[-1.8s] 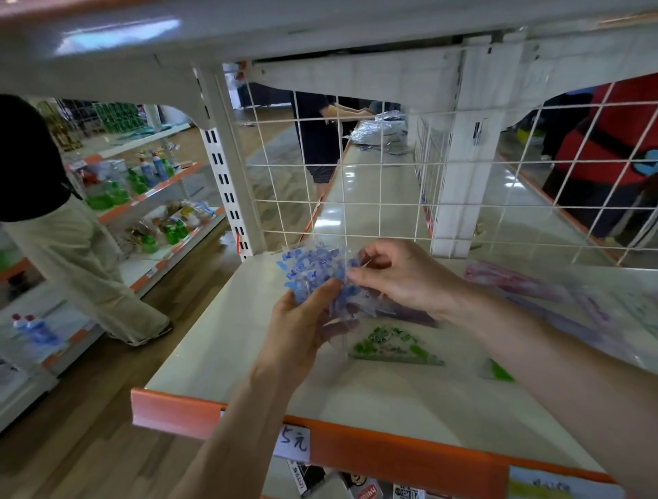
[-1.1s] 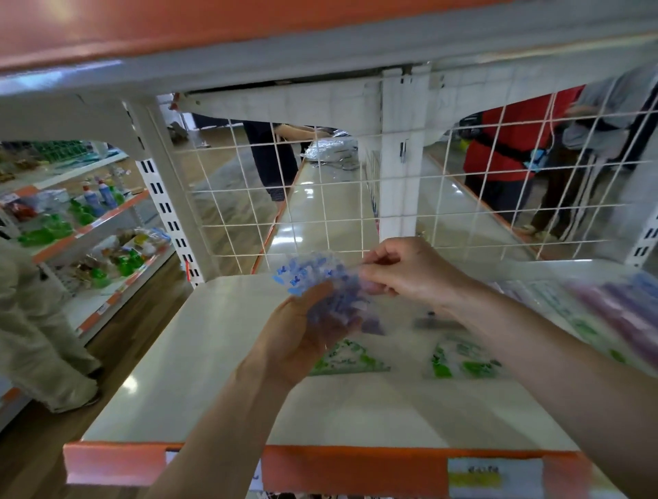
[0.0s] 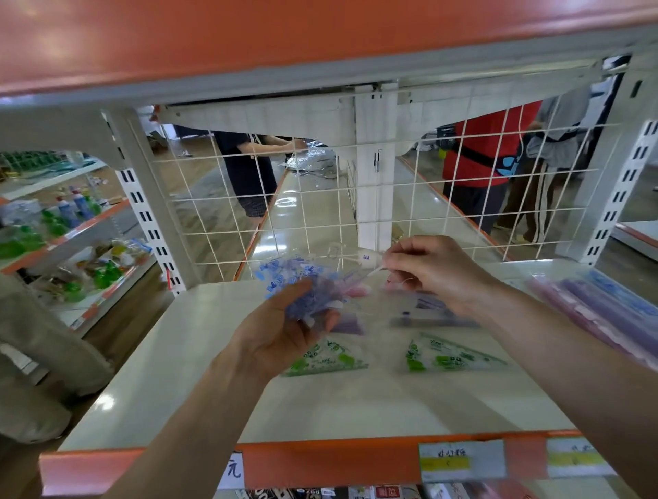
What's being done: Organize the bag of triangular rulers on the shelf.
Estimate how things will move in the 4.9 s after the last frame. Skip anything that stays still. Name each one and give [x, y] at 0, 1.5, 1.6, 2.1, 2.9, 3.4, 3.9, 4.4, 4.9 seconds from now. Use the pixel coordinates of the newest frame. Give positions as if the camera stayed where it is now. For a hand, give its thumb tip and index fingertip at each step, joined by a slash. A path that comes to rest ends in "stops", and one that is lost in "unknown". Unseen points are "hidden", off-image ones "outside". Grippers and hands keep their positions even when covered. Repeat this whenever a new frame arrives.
bunch of blue patterned triangle rulers: [296, 283] [228, 308] [217, 312] [219, 314] [242, 303] [263, 295] [258, 319] [204, 323] [221, 322]
pink triangle ruler: [347, 282] [323, 287] [330, 285] [324, 292] stops
blue isosceles triangle ruler: hidden hidden hidden hidden hidden [308, 273] [308, 302] [326, 397] [319, 401]
left hand: [316, 281]/[329, 283] [253, 302]/[259, 301] [239, 304]/[245, 303] [240, 307]/[243, 304] [263, 302]/[267, 295] [274, 282]/[290, 284] [278, 306]/[285, 306] [222, 310]/[233, 306] [238, 310]/[246, 307]
right hand: [382, 262]/[382, 263] [349, 293]/[344, 294] [360, 284]/[356, 284] [340, 298]/[347, 305] [345, 284]/[351, 298] [331, 274]/[326, 270] [327, 314]/[319, 284] [353, 401]/[344, 390] [338, 407]/[331, 389]

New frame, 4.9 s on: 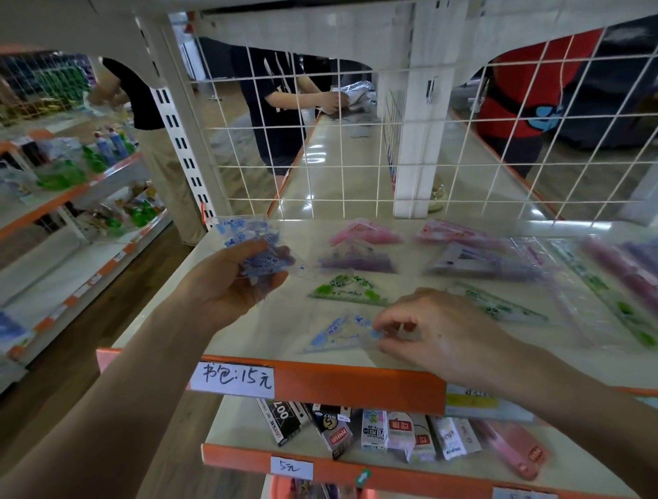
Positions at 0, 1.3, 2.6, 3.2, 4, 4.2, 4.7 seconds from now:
bunch of blue patterned triangle rulers: [255, 250] [353, 210] [375, 239] [375, 240] [390, 242] [391, 242] [376, 245]
long blue triangle ruler: hidden [412, 194] [513, 354] [495, 357] [498, 352] stops
blue isosceles triangle ruler: hidden hidden hidden hidden [445, 269] [438, 270] [428, 246]
left hand: [272, 239]/[280, 239] [370, 204]/[384, 203] [392, 235]/[395, 241] [390, 230]/[394, 237] [419, 256]/[426, 248] [417, 249]/[427, 248] [402, 246]/[405, 245]
right hand: [368, 338]/[361, 323] [437, 208]/[434, 210] [566, 364]/[550, 356] [546, 355]/[536, 352] [469, 256]/[455, 254] [447, 261]/[444, 264] [409, 268]/[414, 280]

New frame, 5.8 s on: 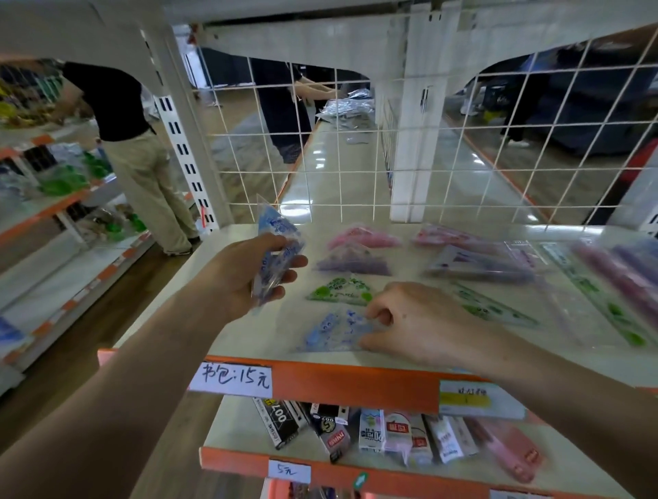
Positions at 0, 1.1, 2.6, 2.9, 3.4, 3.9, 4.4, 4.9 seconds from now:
bunch of blue patterned triangle rulers: [276, 250] [439, 246] [446, 241] [407, 240] [387, 237] [395, 238] [377, 226] [387, 241]
long blue triangle ruler: hidden [483, 256] [495, 244] [497, 259] [492, 345] [497, 350] stops
long blue triangle ruler: hidden hidden hidden hidden hidden hidden [427, 232] [451, 249]
left hand: [287, 240]/[297, 247] [457, 267]/[463, 252] [462, 256]/[476, 260] [418, 245]/[433, 248] [391, 237]/[404, 242] [398, 243]/[411, 240] [397, 229]/[410, 236] [399, 238]/[413, 250]
right hand: [347, 333]/[357, 309] [487, 268]/[485, 267] [487, 273]/[495, 271] [515, 289]/[510, 286] [516, 344]/[491, 315] [504, 321]/[489, 305] [453, 235]/[445, 240] [456, 267]/[447, 236]

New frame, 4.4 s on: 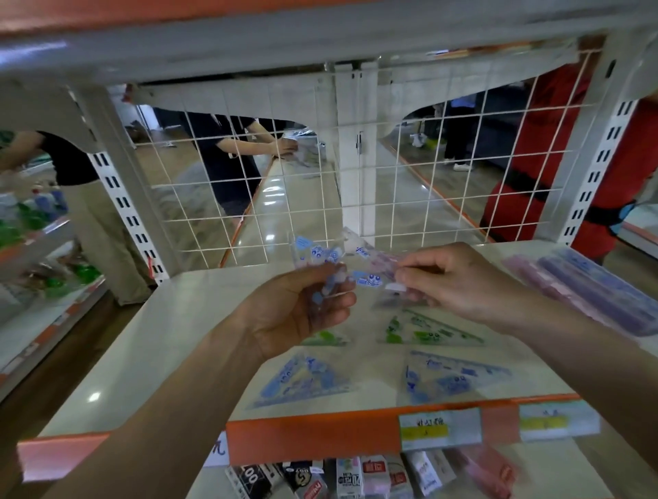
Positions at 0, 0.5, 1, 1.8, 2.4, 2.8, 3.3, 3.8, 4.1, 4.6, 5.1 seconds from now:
bunch of blue patterned triangle rulers: [322, 268] [334, 280] [338, 289] [329, 277] [297, 378] [306, 386] [298, 360] [301, 373] [301, 383] stops
long blue triangle ruler: [370, 268] [396, 282] [436, 371] [421, 377] stops
green isosceles triangle rulers: [324, 337] [324, 337] [324, 337] [324, 337] [324, 337] [324, 337] [324, 337] [324, 337] [324, 337] [324, 337] [301, 332]
left hand: [340, 269]/[354, 274] [344, 277]/[359, 287] [350, 281]/[363, 282] [351, 279]/[354, 275] [282, 361]/[277, 355] [315, 395]/[298, 375] [288, 358]/[291, 353] [288, 362]/[289, 356] [286, 367]/[282, 353] [286, 393]/[282, 375] [297, 339]/[287, 324]
right hand: [392, 269]/[384, 276] [399, 299]/[389, 270] [466, 369]/[446, 343] [339, 297]/[343, 294] [310, 356]/[323, 366] [307, 396]/[327, 383] [306, 355]/[306, 351] [313, 363]/[306, 351] [315, 367]/[317, 353] [311, 397]/[337, 391] [315, 336]/[329, 339]

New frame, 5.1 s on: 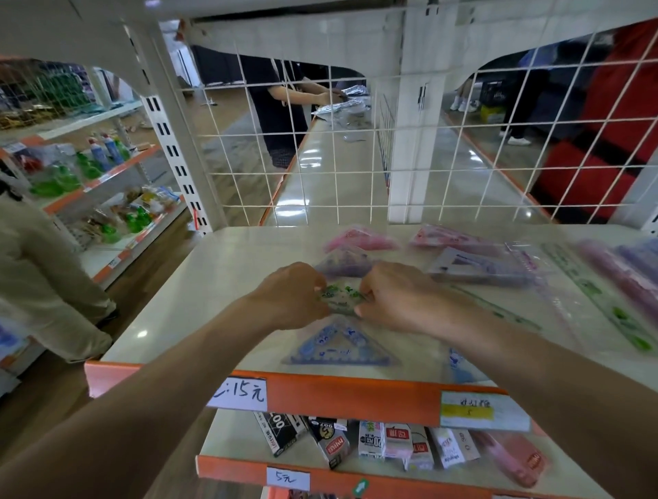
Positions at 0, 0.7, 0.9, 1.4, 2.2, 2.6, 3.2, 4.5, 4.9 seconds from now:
purple isosceles triangle rulers: [347, 263] [347, 263] [347, 263] [347, 263] [349, 261] [347, 253] [372, 233] [406, 225] [416, 233]
left hand: [337, 302]/[327, 287] [334, 309]/[329, 287] [335, 306]/[331, 283] [315, 271]/[306, 242] [341, 275]/[329, 264] [335, 270]/[331, 262] [324, 252]/[325, 254] [368, 273]/[358, 257] [364, 272]/[349, 254]
right hand: [356, 302]/[369, 306] [347, 309]/[362, 304] [348, 307]/[362, 300] [372, 264]/[376, 249] [358, 268]/[378, 258] [355, 265]/[368, 255] [387, 244]/[395, 238] [423, 235]/[441, 231] [428, 244]/[446, 241]

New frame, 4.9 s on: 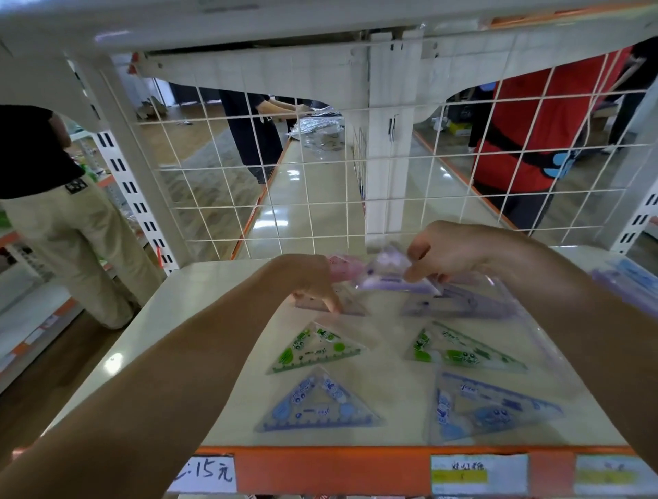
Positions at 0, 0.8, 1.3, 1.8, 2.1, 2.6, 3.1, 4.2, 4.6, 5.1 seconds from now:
pink triangle ruler: [345, 269] [345, 269] [345, 269] [345, 269] [345, 269] [345, 269] [345, 269] [345, 269] [345, 269] [330, 266]
purple isosceles triangle rulers: [394, 273] [330, 294] [325, 288] [326, 290] [325, 290] [323, 295] [318, 297] stops
left hand: [343, 309]/[326, 291] [312, 284]/[337, 284] [308, 285]/[323, 276] [307, 286]/[312, 291] [308, 285]/[307, 295] [310, 286]/[302, 295] [312, 308]/[304, 302] [292, 358]/[297, 317] [300, 358]/[303, 339] [318, 271]/[306, 260]
right hand: [407, 279]/[425, 277] [347, 294]/[345, 295] [328, 280]/[333, 290] [342, 283]/[342, 290] [339, 279]/[340, 286] [348, 277]/[349, 295] [328, 303]/[331, 279] [331, 336]/[324, 313] [340, 344]/[335, 331] [350, 279]/[357, 261]

